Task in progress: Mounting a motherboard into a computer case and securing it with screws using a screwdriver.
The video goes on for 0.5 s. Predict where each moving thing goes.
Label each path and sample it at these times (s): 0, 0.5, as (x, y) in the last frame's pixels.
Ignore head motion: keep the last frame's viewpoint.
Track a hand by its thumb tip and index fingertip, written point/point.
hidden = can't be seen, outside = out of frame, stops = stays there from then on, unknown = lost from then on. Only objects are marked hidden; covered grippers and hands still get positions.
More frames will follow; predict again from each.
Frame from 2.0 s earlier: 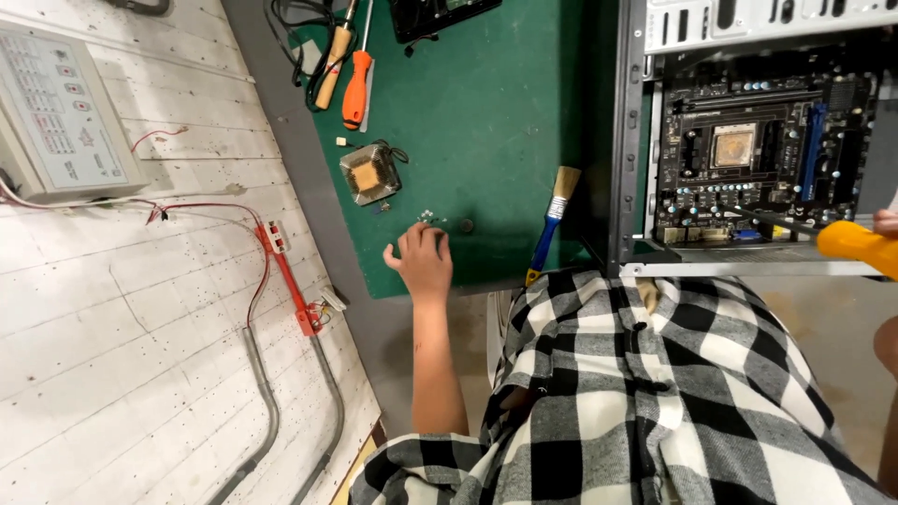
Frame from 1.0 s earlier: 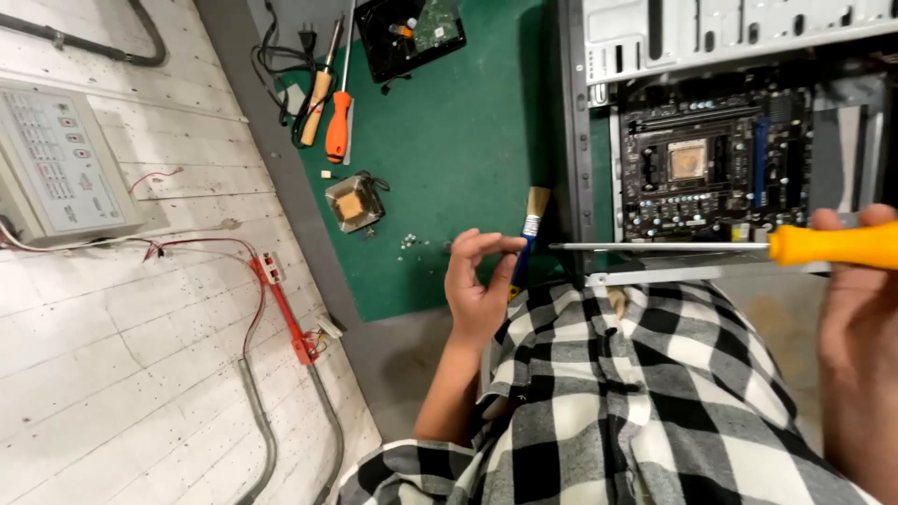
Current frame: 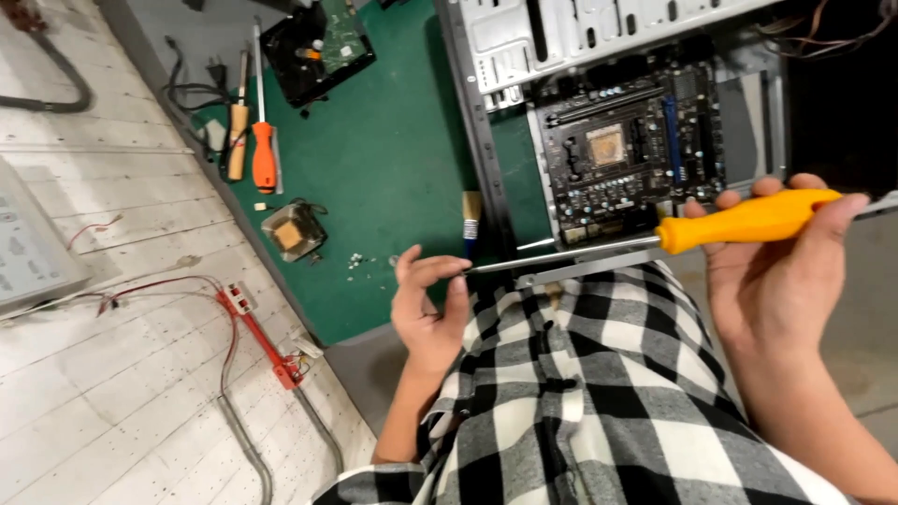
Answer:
yellow-handled screwdriver: (678, 234) (739, 232)
small metal screw: (466, 271) (505, 260)
left hand: (456, 277)/(458, 274) (503, 260)/(501, 260)
right hand: (856, 201)/(792, 185) outside

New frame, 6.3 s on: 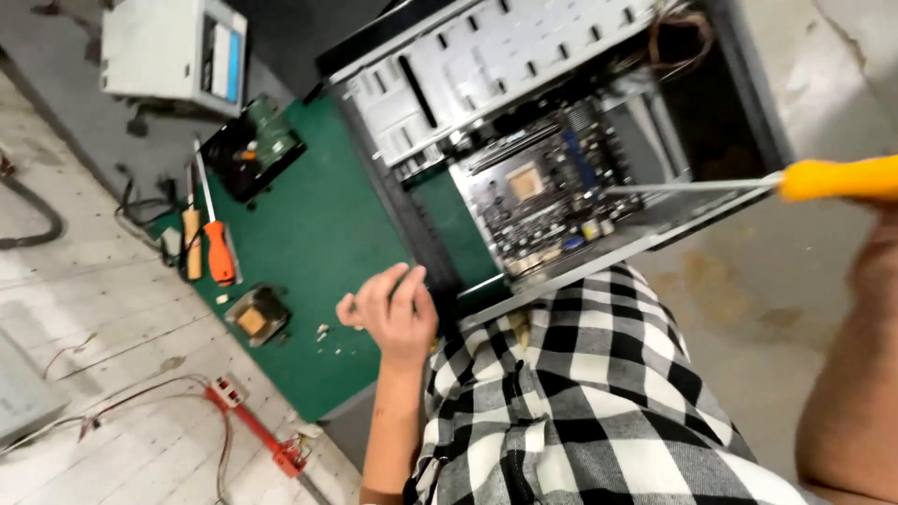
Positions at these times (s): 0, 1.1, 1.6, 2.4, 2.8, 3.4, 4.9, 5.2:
yellow-handled screwdriver: hidden (754, 170) (743, 173) (830, 154) (878, 192) outside (878, 109) (873, 110)
left hand: (411, 277)/(422, 273) (506, 223)/(505, 216) (507, 225)/(506, 217) (584, 197)/(604, 176) (633, 211)/(640, 211) (634, 159)/(623, 152) (605, 122)/(603, 125) (607, 122)/(601, 124)

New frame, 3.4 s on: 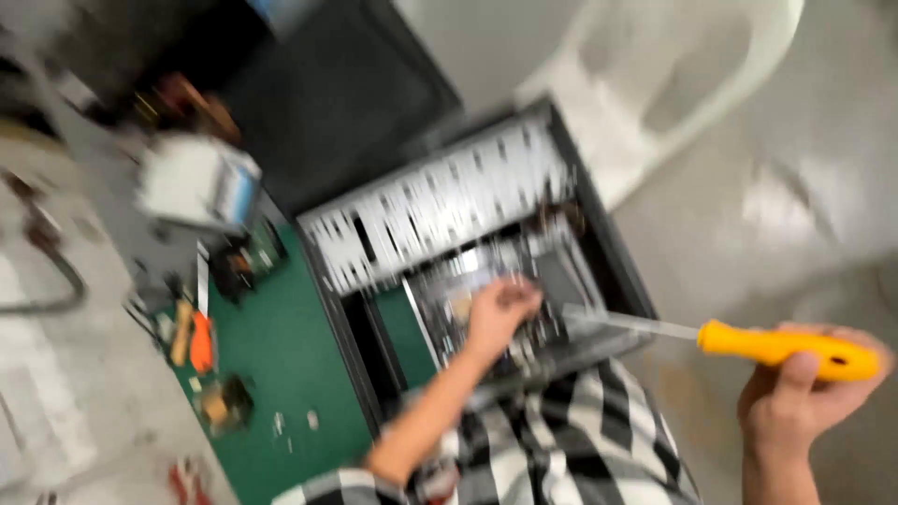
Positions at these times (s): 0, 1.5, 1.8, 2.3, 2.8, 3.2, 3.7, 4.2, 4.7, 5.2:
yellow-handled screwdriver: (716, 337) (674, 292) (677, 290) (676, 293) (686, 280) (667, 303) (623, 319) (619, 319) (594, 325) (594, 327)
left hand: (539, 295)/(533, 287) (503, 269)/(501, 272) (501, 271)/(499, 271) (504, 277)/(502, 276) (519, 286)/(521, 285) (551, 310)/(561, 298) (573, 314)/(583, 312) (565, 319)/(579, 318) (567, 320)/(573, 319) (591, 340)/(611, 294)
right hand: (807, 354)/(833, 341) (766, 300)/(785, 288) (781, 296)/(789, 285) (774, 298)/(786, 286) (776, 266)/(779, 266) (724, 303)/(765, 279) (638, 319)/(672, 294) (631, 320)/(668, 298) (603, 337)/(623, 309) (595, 340)/(610, 311)

